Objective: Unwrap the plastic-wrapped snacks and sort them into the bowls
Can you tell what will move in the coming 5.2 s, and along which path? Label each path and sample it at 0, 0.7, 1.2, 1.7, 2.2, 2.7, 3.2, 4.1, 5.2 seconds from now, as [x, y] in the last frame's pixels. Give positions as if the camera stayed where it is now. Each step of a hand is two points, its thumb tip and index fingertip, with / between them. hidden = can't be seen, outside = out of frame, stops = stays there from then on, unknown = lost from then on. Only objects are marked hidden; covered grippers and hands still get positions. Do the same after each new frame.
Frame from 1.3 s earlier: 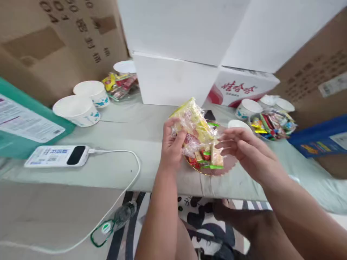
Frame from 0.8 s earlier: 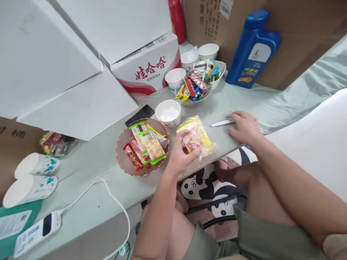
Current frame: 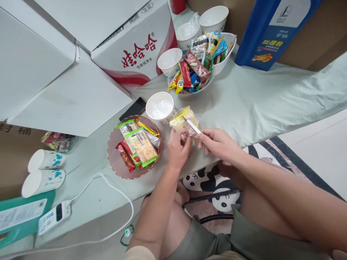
yellow wafer snack packets: [184, 121] [179, 121] [210, 133] [210, 134] [211, 136] [210, 137] [206, 140] [216, 142] [296, 88]
clear plastic wrap: [185, 123] [181, 123] [209, 133] [211, 135] [210, 141] [209, 141] [207, 141] [199, 138] [220, 147]
white utility knife: [195, 129] [230, 120] [234, 108] [238, 114] stops
left hand: [190, 135]/[189, 135] [181, 128]/[177, 127] [196, 138]/[178, 122] [181, 137]/[183, 138] [180, 139]/[180, 142] [187, 141]/[181, 131] unknown
right hand: [196, 135]/[199, 146] [229, 132]/[230, 139] [244, 108]/[242, 101] [246, 122]/[234, 118] [238, 132]/[229, 127] [231, 133]/[225, 127] [220, 140]/[205, 129] [224, 151]/[213, 130] [292, 106]/[297, 96]

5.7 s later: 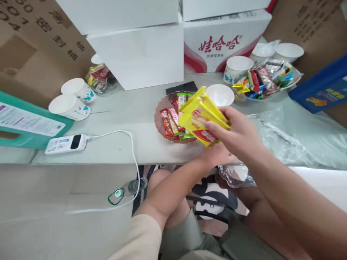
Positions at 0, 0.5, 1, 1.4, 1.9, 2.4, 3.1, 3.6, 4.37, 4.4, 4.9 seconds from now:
yellow wafer snack packets: [202, 118] [171, 116] stops
clear plastic wrap: [245, 147] [232, 147] [244, 139] [239, 142] [244, 144] [262, 142] [251, 144] [244, 145] [240, 129] [240, 129] [257, 140]
white utility knife: [279, 134] [274, 132] [303, 132] stops
right hand: [203, 124]/[207, 118] [261, 135]/[263, 119] [264, 162]/[252, 147] [249, 171]/[235, 156] [261, 158]/[246, 152] [284, 175]/[288, 147] [279, 132]/[285, 137] [271, 132]/[273, 132] [246, 158]/[241, 144] [247, 158]/[242, 144] [256, 162]/[249, 164]

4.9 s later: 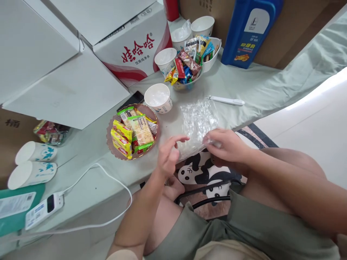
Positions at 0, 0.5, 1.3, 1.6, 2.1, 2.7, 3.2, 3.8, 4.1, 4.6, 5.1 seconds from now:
clear plastic wrap: [196, 125] [195, 128] [192, 129] [192, 128] [195, 130] [204, 124] [193, 138] [191, 136] [185, 123] [155, 94] [148, 98]
left hand: [180, 150]/[189, 139] [193, 143]/[191, 145] [187, 147]/[190, 143] [185, 140]/[184, 134] [182, 133]/[180, 127] [174, 128]/[182, 128] [194, 138]/[194, 135] [186, 136]/[184, 134] [179, 130]/[173, 124] [186, 137]/[188, 133] [185, 141]/[190, 139]
right hand: [206, 144]/[203, 148] [203, 125]/[202, 118] [202, 143]/[192, 132] [206, 128]/[201, 123] [210, 123]/[207, 111] [202, 129]/[201, 133] [194, 140]/[196, 138] [195, 132]/[196, 131] [189, 121]/[193, 122] [163, 97]/[161, 102] [147, 114]/[158, 110]

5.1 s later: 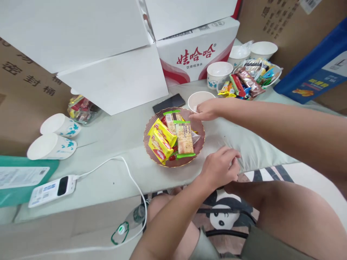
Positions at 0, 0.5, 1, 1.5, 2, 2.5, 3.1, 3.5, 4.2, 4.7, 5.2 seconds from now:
clear plastic wrap: [212, 103] [203, 103] stops
white utility knife: [273, 128] [273, 128] [273, 128] [273, 128] [273, 128] [273, 128] [273, 128] [273, 128] [273, 128] [264, 123] [273, 127]
bunch of red and yellow snack bars: hidden hidden hidden [21, 134] [70, 118] [60, 114] [85, 130] [239, 164] [261, 143] [256, 144] [257, 140]
clear plastic wrap: hidden hidden hidden [24, 135] [72, 119] [60, 117] [85, 131] [241, 166] [260, 144] [256, 145] [256, 141]
left hand: [234, 161]/[239, 160] [227, 160]/[233, 160] [186, 158]/[197, 170] [93, 162]/[113, 166] [91, 158]/[106, 161] [96, 153]/[107, 156] [110, 140]/[119, 139] [205, 152]/[216, 138] [250, 152]/[244, 139] [243, 149]/[243, 146] [243, 141]/[239, 139]
right hand: [188, 119]/[198, 117] [233, 123]/[228, 127] [225, 142]/[224, 147] [106, 145]/[118, 149] [85, 119]/[71, 112] [79, 117]/[65, 111] [135, 124]/[145, 108] [261, 152]/[271, 142] [249, 155]/[250, 157] [267, 134]/[265, 130] [281, 131]/[277, 135]

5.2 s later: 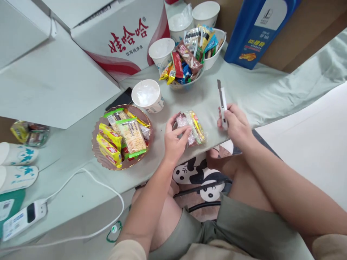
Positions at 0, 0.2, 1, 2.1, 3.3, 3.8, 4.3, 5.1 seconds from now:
white utility knife: [223, 105] [215, 105] [211, 107] [234, 111] [229, 108] stops
bunch of red and yellow snack bars: [190, 128] [184, 121] [184, 125] [188, 120] [202, 125] [203, 123] [198, 127] [198, 127]
clear plastic wrap: [190, 129] [184, 122] [184, 127] [186, 123] [200, 130] [204, 129] [201, 132] [205, 132]
left hand: [190, 128]/[191, 126] [183, 123]/[183, 121] [184, 130]/[178, 120] [193, 125]/[178, 111] [189, 135]/[180, 120] [191, 144]/[191, 145] [179, 136]/[178, 128] [181, 134]/[175, 119]
right hand: [222, 110]/[220, 115] [202, 120]/[209, 120] [200, 118]/[203, 119] [234, 123]/[229, 113] [219, 131]/[210, 122] [224, 124]/[218, 121] [202, 140]/[192, 128] [204, 137]/[194, 114]

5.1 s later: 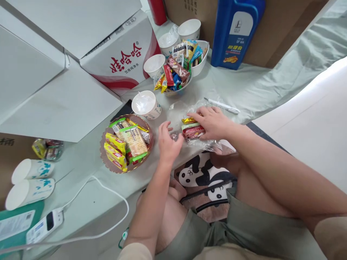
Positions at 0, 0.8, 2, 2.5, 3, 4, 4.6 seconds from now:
bunch of red and yellow snack bars: [194, 127] [194, 128] [221, 98] [124, 136] [130, 133] stops
clear plastic wrap: [198, 130] [195, 141] [198, 140] [197, 147] [196, 154] [196, 124] [199, 118]
left hand: [179, 135]/[172, 122] [175, 141]/[171, 118] [179, 143]/[180, 124] unknown
right hand: [200, 135]/[188, 116] [195, 138]/[197, 127] [204, 104]/[212, 96] [118, 138]/[116, 115] [143, 137]/[141, 131] [237, 132]/[214, 127] [229, 106]/[229, 116]

